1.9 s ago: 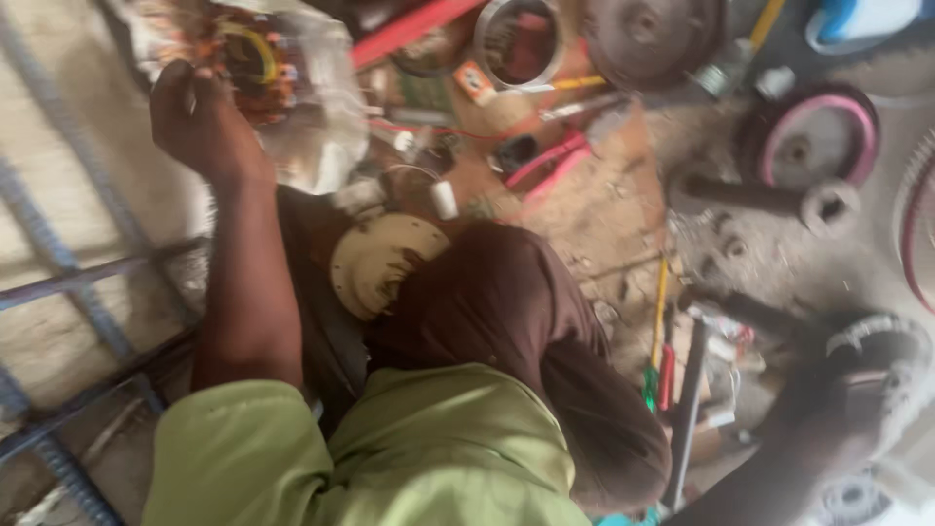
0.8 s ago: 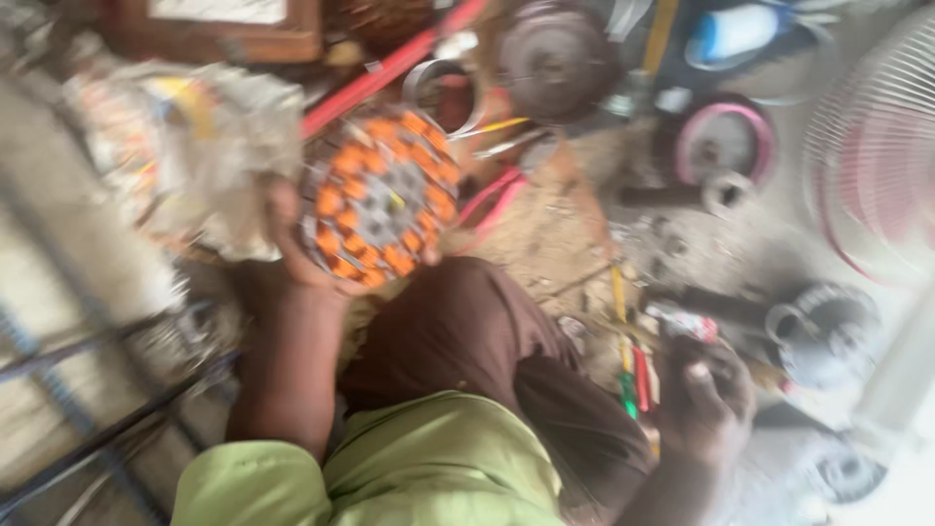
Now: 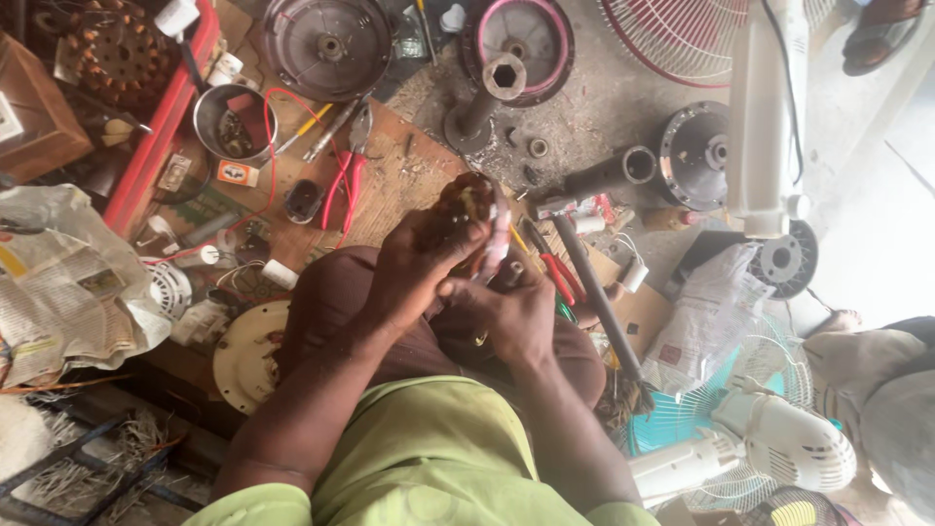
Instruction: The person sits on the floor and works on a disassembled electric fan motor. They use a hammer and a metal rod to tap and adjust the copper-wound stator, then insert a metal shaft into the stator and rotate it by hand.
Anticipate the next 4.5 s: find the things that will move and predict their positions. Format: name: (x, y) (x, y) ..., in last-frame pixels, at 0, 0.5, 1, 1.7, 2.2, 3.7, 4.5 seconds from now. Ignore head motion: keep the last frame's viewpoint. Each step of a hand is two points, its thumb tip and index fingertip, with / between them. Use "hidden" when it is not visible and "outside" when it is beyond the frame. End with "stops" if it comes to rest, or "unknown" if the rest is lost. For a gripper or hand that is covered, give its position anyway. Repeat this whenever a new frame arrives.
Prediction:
copper-wound stator with lead wires: (470, 231) (487, 246) (485, 242) (545, 199) (500, 205) (459, 196) (508, 109)
short metal shaft: (484, 329) (495, 329) (490, 326) (509, 294) hidden hidden (496, 251)
left hand: (469, 235)/(465, 229) (476, 279)/(480, 260) (485, 232)/(483, 236) (489, 185)/(492, 186) (499, 181)/(495, 164) (435, 161)/(433, 132) (481, 113)/(481, 109)
right hand: (454, 286)/(468, 254) (509, 279)/(510, 265) (521, 274)/(516, 261) (577, 256)/(567, 243) (535, 224)/(531, 205) (479, 274)/(479, 202) (553, 122)/(539, 120)

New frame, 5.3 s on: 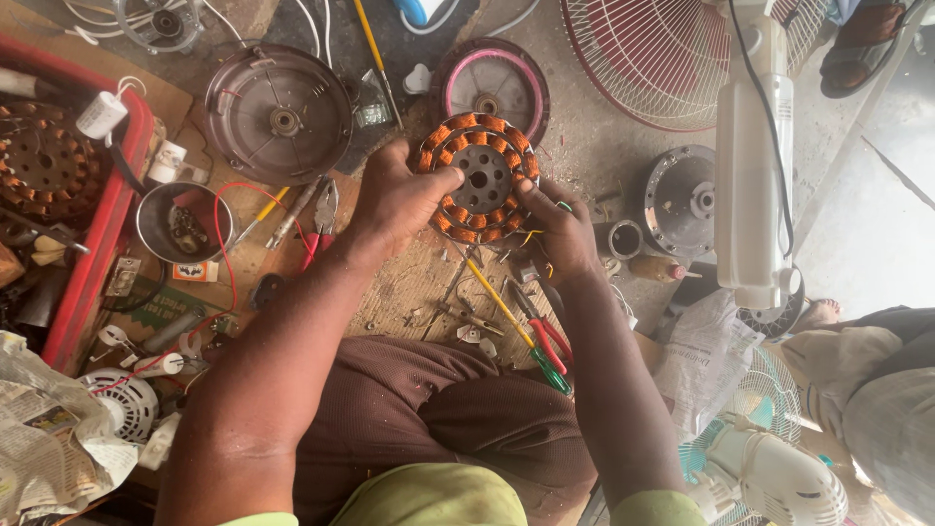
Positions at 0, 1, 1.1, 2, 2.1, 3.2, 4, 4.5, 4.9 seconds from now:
copper-wound stator with lead wires: (478, 178) (485, 169) (484, 170) (487, 168) stops
hammer with dark handle: hidden (601, 340) (620, 360) (581, 257) (565, 257) (557, 275) (567, 281) (557, 284) (575, 280)
left hand: (456, 175)/(456, 156) (507, 239)/(434, 109) (508, 239)/(432, 109) (509, 233)/(447, 108) (508, 233)/(445, 110) (502, 234)/(439, 109) (506, 234)/(443, 106) (504, 234)/(443, 108) (509, 227)/(447, 101)
right hand: (526, 184)/(510, 179) (560, 303)/(566, 283) (587, 300)/(591, 278) (540, 216)/(554, 168) (536, 213)/(549, 169) (516, 222)/(530, 170) (536, 208)/(536, 210) (538, 212)/(537, 195) (529, 217)/(531, 192)

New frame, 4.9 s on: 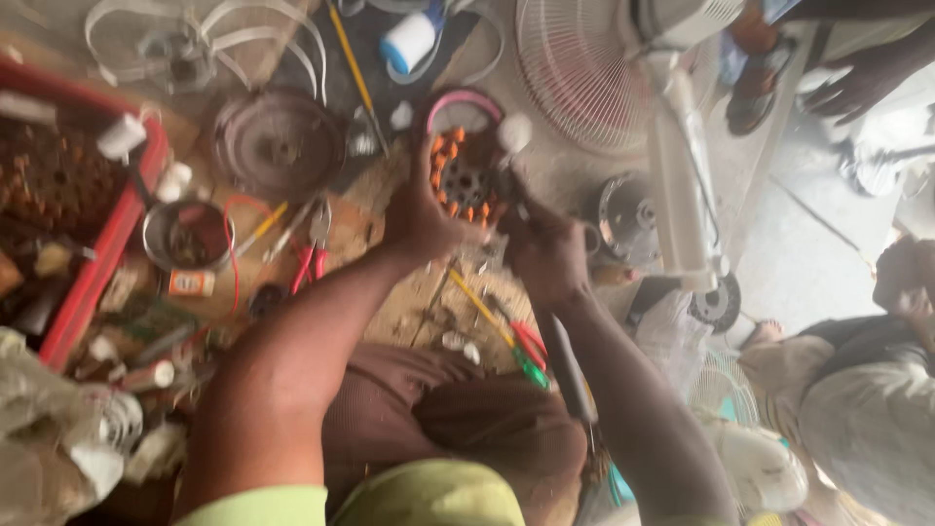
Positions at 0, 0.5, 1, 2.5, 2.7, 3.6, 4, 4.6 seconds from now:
copper-wound stator with lead wires: (466, 178) (466, 177) (457, 114) (476, 177) (498, 181) (615, 305) (598, 306) (466, 187)
hammer with dark handle: (545, 278) (575, 328) (553, 404) (552, 367) (522, 297) (590, 391) (589, 385) (507, 267)
flanged metal pipe with hexagonal hole: hidden hidden (447, 227) hidden hidden (382, 149) (434, 200) hidden
left hand: (486, 233)/(429, 128) (487, 234)/(423, 113) (468, 188)/(448, 68) (463, 171)/(463, 147) (515, 170)/(511, 155) (394, 165)/(393, 124) (442, 200)/(445, 161) (446, 188)/(444, 176)
right hand: (503, 222)/(503, 202) (569, 271)/(570, 235) (549, 392)/(538, 375) (536, 319)/(540, 309) (541, 205)/(536, 202) (635, 327)/(618, 308) (618, 327)/(607, 306) (495, 202)/(510, 193)

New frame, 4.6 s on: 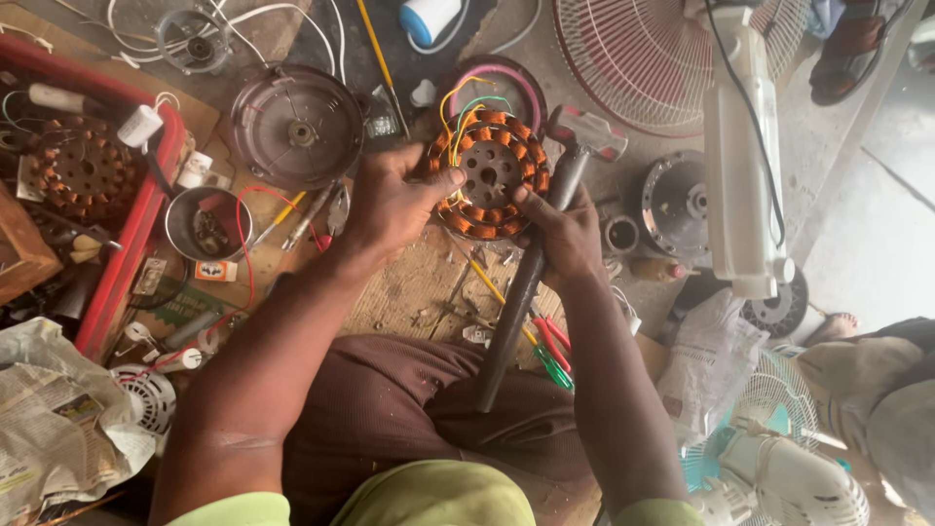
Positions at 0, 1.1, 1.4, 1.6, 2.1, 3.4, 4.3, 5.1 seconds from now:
copper-wound stator with lead wires: (488, 175) (489, 170) (488, 169) (491, 170) (491, 166) (496, 192) (475, 172) (545, 214)
hammer with dark handle: (532, 263) (603, 255) (557, 270) (548, 258) (561, 269) (495, 394) (465, 377) (465, 377)
left hand: (464, 177)/(463, 163) (506, 226)/(433, 116) (510, 234)/(433, 112) (505, 236)/(441, 115) (504, 229)/(446, 109) (510, 236)/(480, 185) (431, 141)/(441, 148) (477, 210)/(486, 193)
right hand: (520, 192)/(538, 180) (597, 194)/(608, 169) (555, 230)/(569, 189) (540, 233)/(547, 197) (547, 225)/(559, 183) (472, 363)/(472, 349) (450, 318)/(454, 314) (582, 286)/(581, 263)

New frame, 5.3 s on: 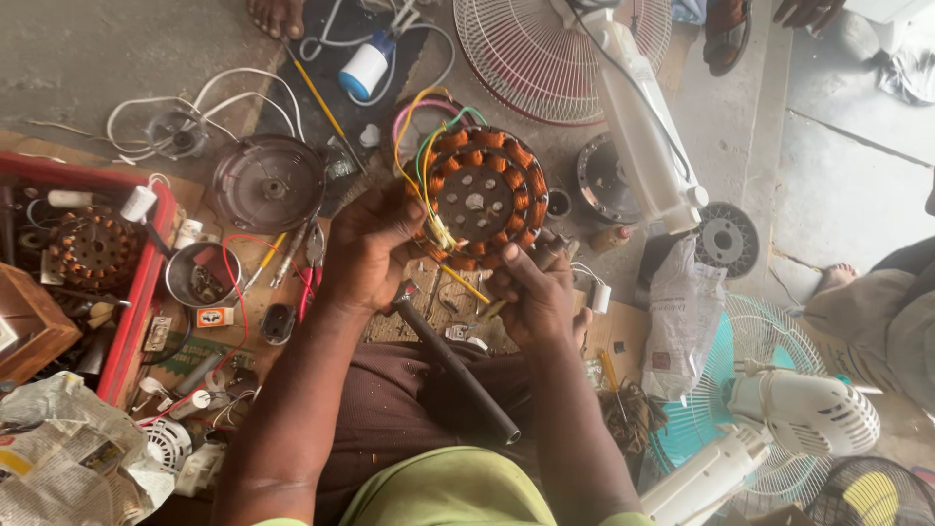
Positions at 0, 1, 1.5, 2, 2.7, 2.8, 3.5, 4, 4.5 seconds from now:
copper-wound stator with lead wires: (475, 199) (470, 308) (484, 363) (448, 331) (424, 309) (424, 303) (450, 308) (482, 318) (490, 327)
short metal shaft: (497, 305) (573, 288) (569, 316) (549, 334) (520, 307) (506, 315) (448, 302) (452, 298) (498, 305)
left hand: (416, 206)/(419, 180) (443, 309)/(393, 224) (465, 349)/(469, 313) (430, 304)/(425, 290) (402, 295)/(450, 311) (401, 295)/(454, 310) (429, 304)/(477, 305) (444, 301)/(466, 300) (463, 303)/(474, 293)
right hand: (514, 250)/(528, 231) (520, 324)/(510, 292) (540, 351)/(514, 325) (558, 281)/(540, 275) (567, 335)/(573, 312) (559, 348)/(563, 327) (501, 335)/(503, 312) (491, 345)/(484, 323) (484, 362)/(505, 283)

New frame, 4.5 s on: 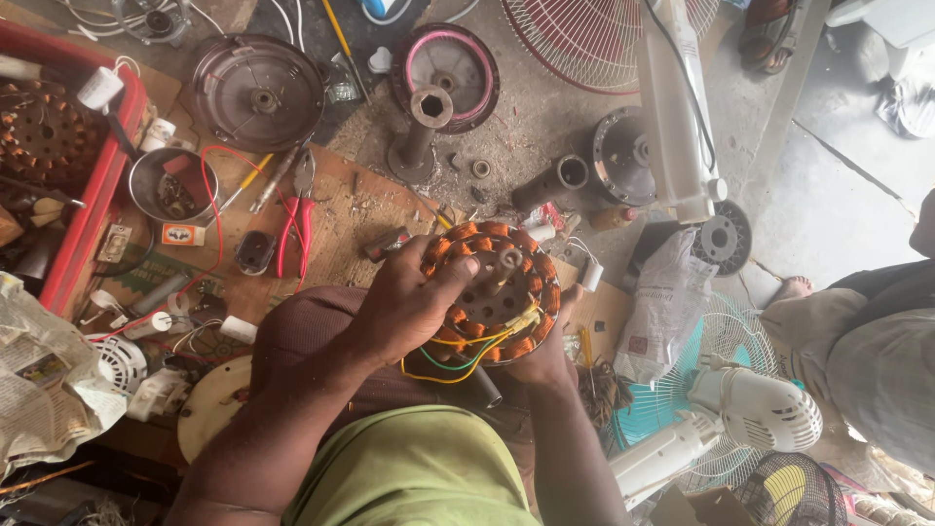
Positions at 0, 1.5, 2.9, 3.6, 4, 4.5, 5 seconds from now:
copper-wound stator with lead wires: (489, 292) (459, 267) (459, 84) (448, 133) (445, 118) (453, 105) (453, 105)
hammer with dark handle: (479, 380) (479, 380) (479, 380) (479, 380) (479, 380) (358, 246) (450, 266)
short metal shaft: (501, 270) (427, 246) (469, 78) (458, 129) (451, 113) (461, 100) (461, 100)
left hand: (469, 263)/(479, 254) (440, 297)/(441, 275) (443, 95)/(411, 114) (427, 142)/(403, 125) (425, 114)/(430, 88) (283, 238)/(290, 249) (392, 194)/(363, 163)
right hand: (477, 327)/(509, 248) (474, 306)/(456, 281) (473, 35)/(466, 54) (467, 112)/(480, 97) (508, 262)/(513, 266) (434, 303)/(443, 288) (537, 303)/(527, 289)

